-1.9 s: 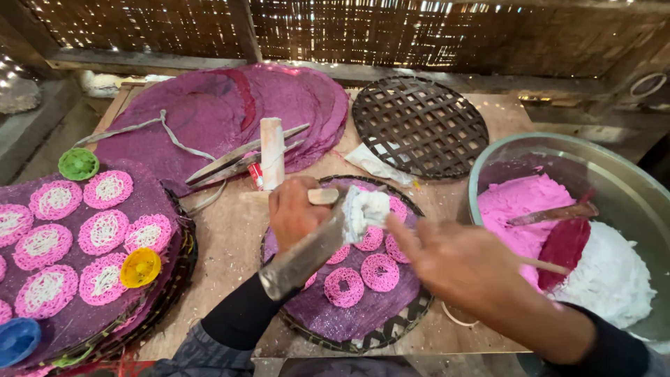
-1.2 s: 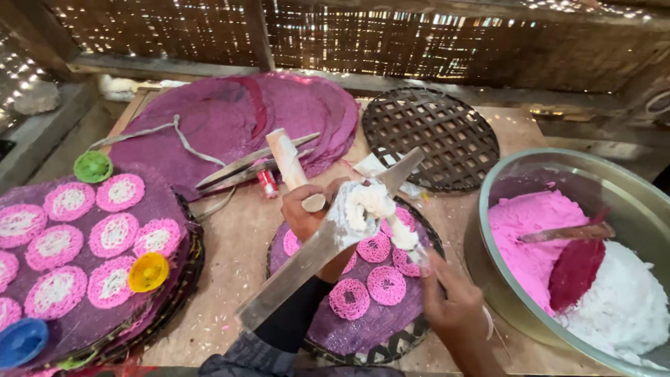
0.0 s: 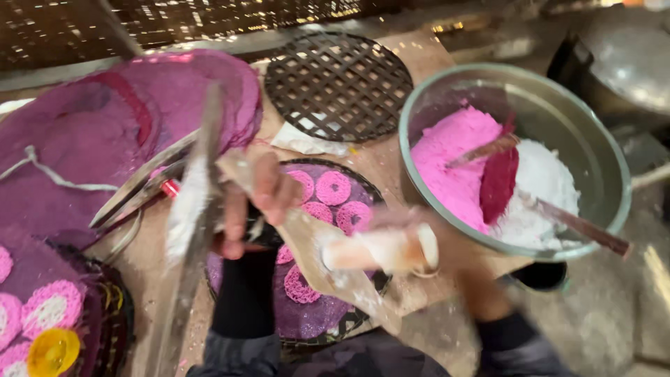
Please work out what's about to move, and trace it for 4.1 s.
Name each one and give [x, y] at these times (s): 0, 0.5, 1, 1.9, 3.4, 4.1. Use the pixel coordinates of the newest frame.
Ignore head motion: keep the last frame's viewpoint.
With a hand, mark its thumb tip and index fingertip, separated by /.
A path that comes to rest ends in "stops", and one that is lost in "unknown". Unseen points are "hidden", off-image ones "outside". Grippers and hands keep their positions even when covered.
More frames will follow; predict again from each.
wooden dough press body with black nozzle: [192, 217] [259, 250] [307, 293] [241, 290] [295, 285] [313, 284]
pale wooden press plunger: [319, 251] [414, 212] [343, 250] [267, 252] [315, 257] [341, 265]
left hand: [239, 258]/[237, 239] [273, 237]/[260, 225] [318, 310]/[300, 291] [23, 354]/[85, 244] [153, 271]/[174, 255] [187, 255]/[223, 221]
right hand: [442, 221]/[454, 203] [417, 218]/[392, 192] [340, 305]/[344, 231] [352, 238]/[353, 245] [382, 253]/[380, 247] [402, 279]/[400, 263]

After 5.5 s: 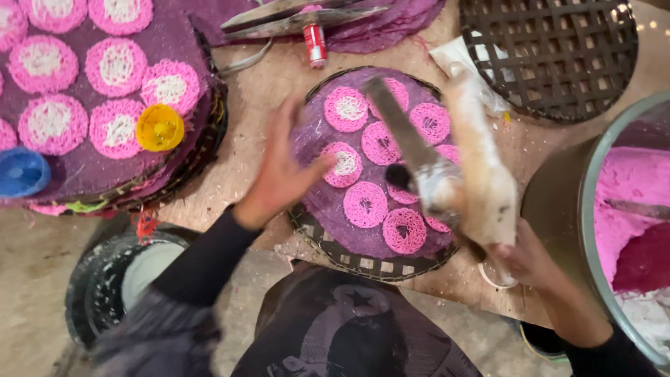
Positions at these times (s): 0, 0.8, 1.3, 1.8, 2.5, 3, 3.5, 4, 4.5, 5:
wooden dough press body with black nozzle: [433, 182] [383, 205] [396, 190] [442, 177] [432, 166] [360, 192] [349, 197] [385, 229] [383, 235] [472, 194]
pale wooden press plunger: [485, 183] [415, 197] [437, 187] [492, 170] [480, 155] [396, 179] [379, 184] [417, 214] [407, 226] [525, 183]
left hand: [323, 154]/[302, 102] [289, 122]/[311, 124] [296, 100]/[345, 82] [355, 286]/[365, 280] [304, 164]/[313, 130] [233, 103]/[283, 114] [243, 113]/[269, 121] [281, 130]/[304, 145] [292, 147]/[317, 158] [397, 290]/[406, 275]
right hand: [501, 249]/[474, 223] [453, 223]/[447, 220] [468, 225]/[466, 222] [519, 234]/[484, 217] [498, 216]/[473, 200] [443, 201]/[432, 203] [413, 206]/[426, 215] [463, 237]/[462, 238] [451, 251]/[464, 261] [541, 252]/[507, 242]

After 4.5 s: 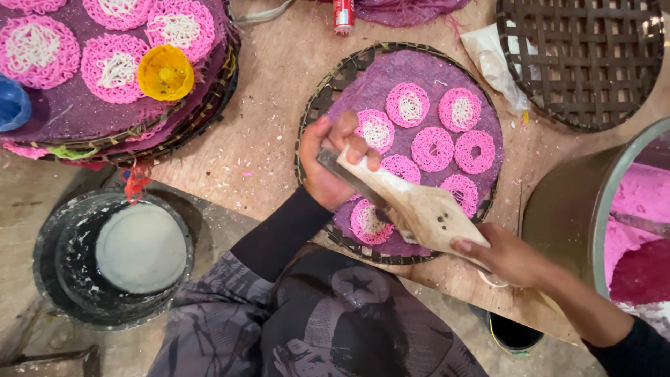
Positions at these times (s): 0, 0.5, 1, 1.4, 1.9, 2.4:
wooden dough press body with black nozzle: [397, 218] [491, 186] [497, 182] [478, 166] [390, 159] [373, 164]
pale wooden press plunger: [424, 212] [549, 182] [549, 172] [528, 161] [429, 150] [410, 155]
left hand: [320, 113]/[346, 129] [400, 273]/[411, 260] [362, 264]/[380, 258] [298, 180]/[326, 161] [263, 23]/[343, 54] [267, 60]/[313, 97]
right hand: [458, 241]/[467, 252] [558, 252]/[517, 238] [567, 242]/[515, 226] [547, 223]/[502, 221] [465, 184]/[452, 195] [449, 177]/[435, 186]

